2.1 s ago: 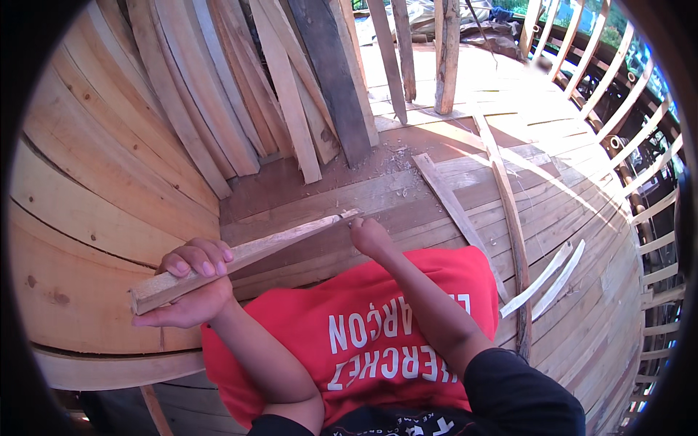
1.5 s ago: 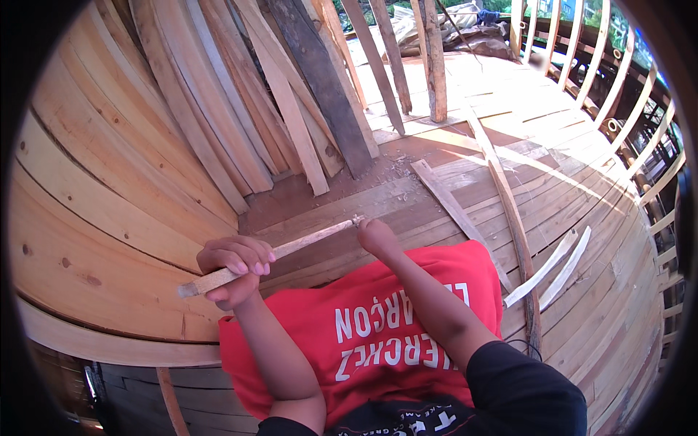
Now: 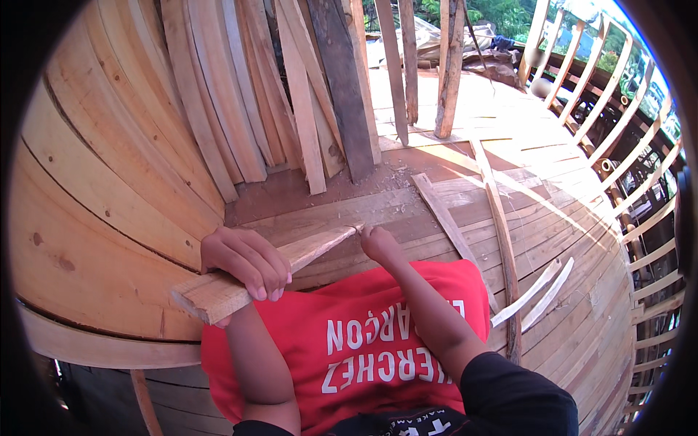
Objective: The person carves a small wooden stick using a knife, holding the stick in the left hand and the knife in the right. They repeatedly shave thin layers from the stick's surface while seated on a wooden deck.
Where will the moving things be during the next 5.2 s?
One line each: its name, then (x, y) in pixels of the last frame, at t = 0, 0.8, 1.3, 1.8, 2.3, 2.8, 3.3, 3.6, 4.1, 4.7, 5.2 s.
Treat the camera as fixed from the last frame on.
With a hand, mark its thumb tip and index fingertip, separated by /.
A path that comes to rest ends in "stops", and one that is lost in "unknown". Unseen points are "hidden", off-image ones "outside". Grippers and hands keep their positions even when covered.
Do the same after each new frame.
tapered wooden stick: (290, 257) (296, 249) (263, 243) (262, 234) (256, 231) (262, 220) (261, 226) (251, 228) (249, 232) (261, 227) (266, 228)
thin-bladed knife: (358, 229) (373, 226) (345, 230) (352, 228) (345, 228) (352, 220) (325, 217) (323, 218) (314, 214) (320, 212) (335, 213)
left hand: (218, 332)/(254, 293) (207, 319)/(248, 281) (174, 298)/(210, 269) (170, 288)/(199, 261) (155, 264)/(185, 241) (155, 216)/(183, 200) (154, 221)/(181, 207) (151, 221)/(178, 206) (148, 284)/(193, 205) (157, 258)/(192, 205) (161, 270)/(199, 203)
right hand: (367, 231)/(369, 237) (381, 228)/(384, 236) (358, 228)/(364, 239) (365, 224)/(368, 236) (361, 227)/(363, 242) (365, 222)/(365, 234) (346, 219)/(345, 237) (343, 216)/(342, 234) (323, 225)/(332, 250) (330, 225)/(337, 248) (355, 212)/(353, 233)

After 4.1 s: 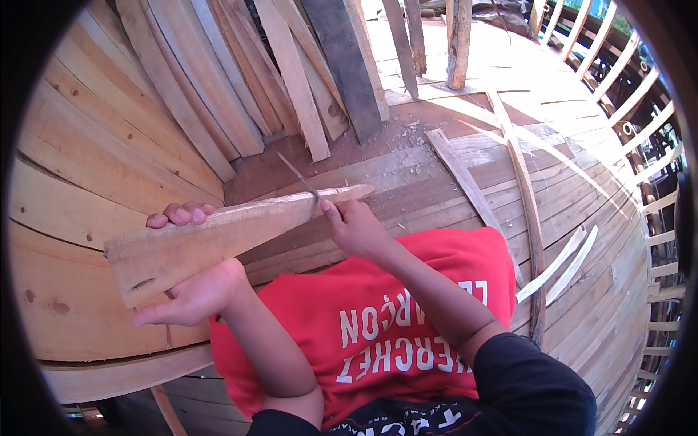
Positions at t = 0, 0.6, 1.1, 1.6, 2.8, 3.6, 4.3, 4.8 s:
tapered wooden stick: (226, 237) (240, 227) (245, 229) (234, 237) (227, 240) (227, 238) (252, 282) (270, 312)
thin-bladed knife: (312, 190) (319, 186) (337, 185) (342, 185) (340, 188) (347, 190) (356, 175) (363, 184)
left hand: (129, 320)/(154, 220) (127, 295)/(152, 222) (132, 309)/(158, 219) (140, 323)/(168, 220) (143, 332)/(169, 224) (142, 303)/(183, 228) (172, 347)/(258, 267) (187, 375)/(286, 296)
right hand: (323, 202)/(337, 228) (331, 201)/(342, 224) (360, 182)/(361, 204) (362, 186)/(364, 205) (362, 189)/(363, 203) (356, 184)/(361, 211) (367, 187)/(367, 200) (378, 189)/(381, 196)

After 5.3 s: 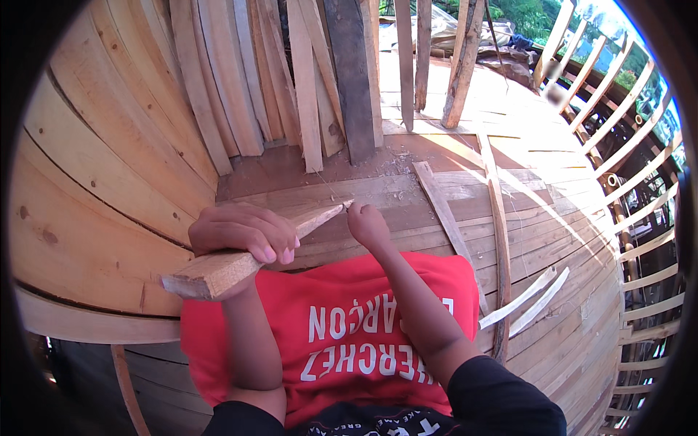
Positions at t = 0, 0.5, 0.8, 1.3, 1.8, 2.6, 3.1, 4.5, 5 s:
tapered wooden stick: (253, 259) (219, 245) (246, 204) (263, 207) (261, 211) (264, 210) (265, 206) (262, 206) (258, 210)
thin-bladed knife: (345, 205) (350, 204) (350, 203) (352, 204) (324, 210) (331, 209) (344, 204) (341, 204) (315, 208)
left hand: (201, 289)/(268, 257) (155, 280)/(235, 241) (160, 246)/(213, 235) (176, 236)/(203, 239) (157, 241)/(191, 244) (192, 240)/(205, 249) (163, 235)/(204, 239) (163, 235)/(200, 236) (164, 240)/(193, 243)
right hand: (358, 204)/(361, 214) (358, 202)/(364, 212) (358, 205)/(364, 215) (362, 203)/(365, 218) (346, 202)/(348, 218) (347, 204)/(351, 220) (357, 199)/(362, 215) (355, 199)/(358, 215) (343, 204)/(345, 223)

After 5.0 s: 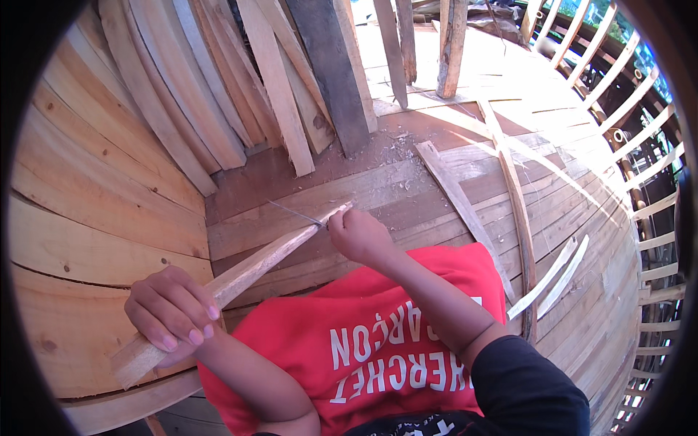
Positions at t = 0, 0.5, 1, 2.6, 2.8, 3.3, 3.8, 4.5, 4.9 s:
tapered wooden stick: (238, 279) (237, 277) (239, 279) (253, 279) (248, 283) (236, 287) (238, 274) (213, 250) (213, 256)
thin-bladed knife: (313, 221) (348, 203) (325, 215) (341, 209) (314, 224) (338, 211) (346, 206) (332, 201) (312, 206)
left hand: (143, 354)/(175, 343) (142, 352)/(175, 343) (146, 355)/(175, 348) (174, 349)/(185, 359) (173, 354)/(182, 361) (181, 357)/(189, 361) (154, 344)/(172, 348) (105, 327)/(119, 261) (104, 341)/(119, 259)
right hand: (344, 212)/(349, 230) (364, 200)/(369, 212) (350, 207)/(355, 222) (355, 208)/(360, 221) (347, 211)/(356, 226) (357, 205)/(364, 214) (357, 204)/(363, 220) (335, 210)/(339, 226) (322, 211)/(332, 234)

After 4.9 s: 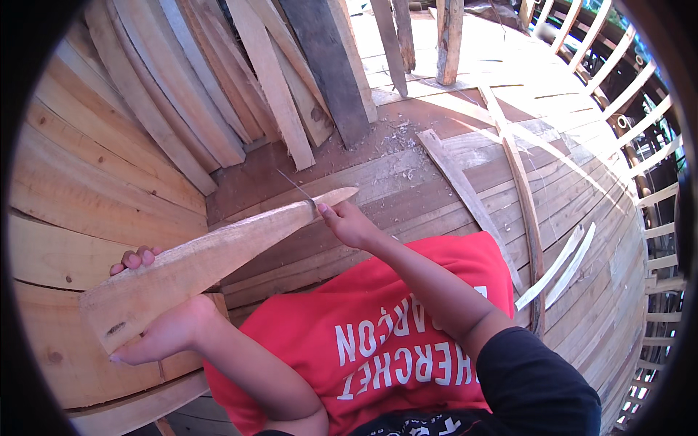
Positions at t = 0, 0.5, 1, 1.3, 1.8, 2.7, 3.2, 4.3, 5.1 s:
tapered wooden stick: (209, 258) (209, 261) (224, 277) (245, 284) (246, 275) (247, 278) (281, 276) (301, 280) (311, 316)
thin-bladed knife: (311, 201) (308, 196) (295, 203) (316, 198) (337, 190) (339, 192) (338, 199) (318, 224) (306, 216)
left hand: (108, 349)/(117, 267) (124, 349)/(136, 266) (141, 373)/(151, 274) (163, 399)/(177, 287) (153, 386)/(169, 280) (158, 395)/(168, 282) (171, 410)/(218, 327) (230, 384)/(253, 366) (186, 419)/(270, 348)
right hand: (320, 205)/(333, 227) (318, 209)/(333, 230) (316, 211)/(327, 235) (330, 206)/(340, 233) (339, 196)/(348, 221) (337, 199)/(348, 229) (348, 200)/(361, 230) (349, 218)/(353, 242) (342, 219)/(342, 224)

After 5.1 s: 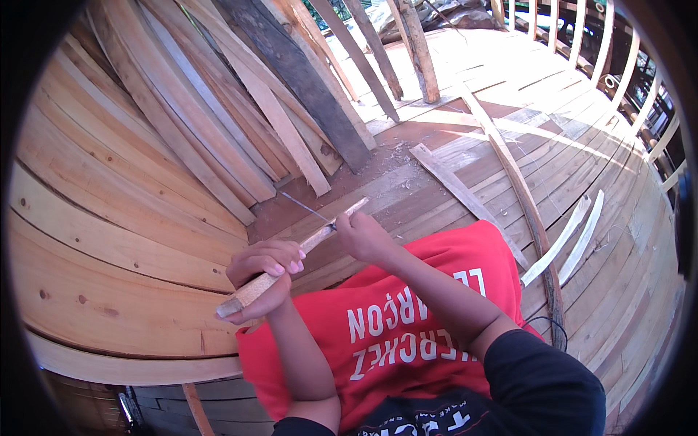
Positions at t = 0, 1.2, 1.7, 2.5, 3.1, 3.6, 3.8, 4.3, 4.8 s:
tapered wooden stick: (303, 249) (312, 247) (303, 235) (270, 240) (257, 242) (266, 239) (278, 244) (279, 230) (278, 235)
thin-bladed knife: (323, 218) (332, 216) (367, 199) (333, 208) (337, 204) (347, 201) (355, 202) (373, 196) (369, 193)
left hand: (211, 321)/(277, 270) (212, 317)/(275, 273) (199, 304)/(258, 264) (181, 296)/(203, 268) (178, 299)/(203, 262) (190, 298)/(227, 248) (196, 303)/(248, 252) (200, 271)/(267, 218) (213, 276)/(249, 226)
right hand: (349, 217)/(353, 224) (360, 211)/(365, 218) (374, 201)/(379, 209) (353, 203)/(361, 215) (354, 203)/(362, 216) (360, 201)/(366, 214) (365, 205)/(366, 227) (373, 199)/(354, 222) (373, 198)/(355, 221)

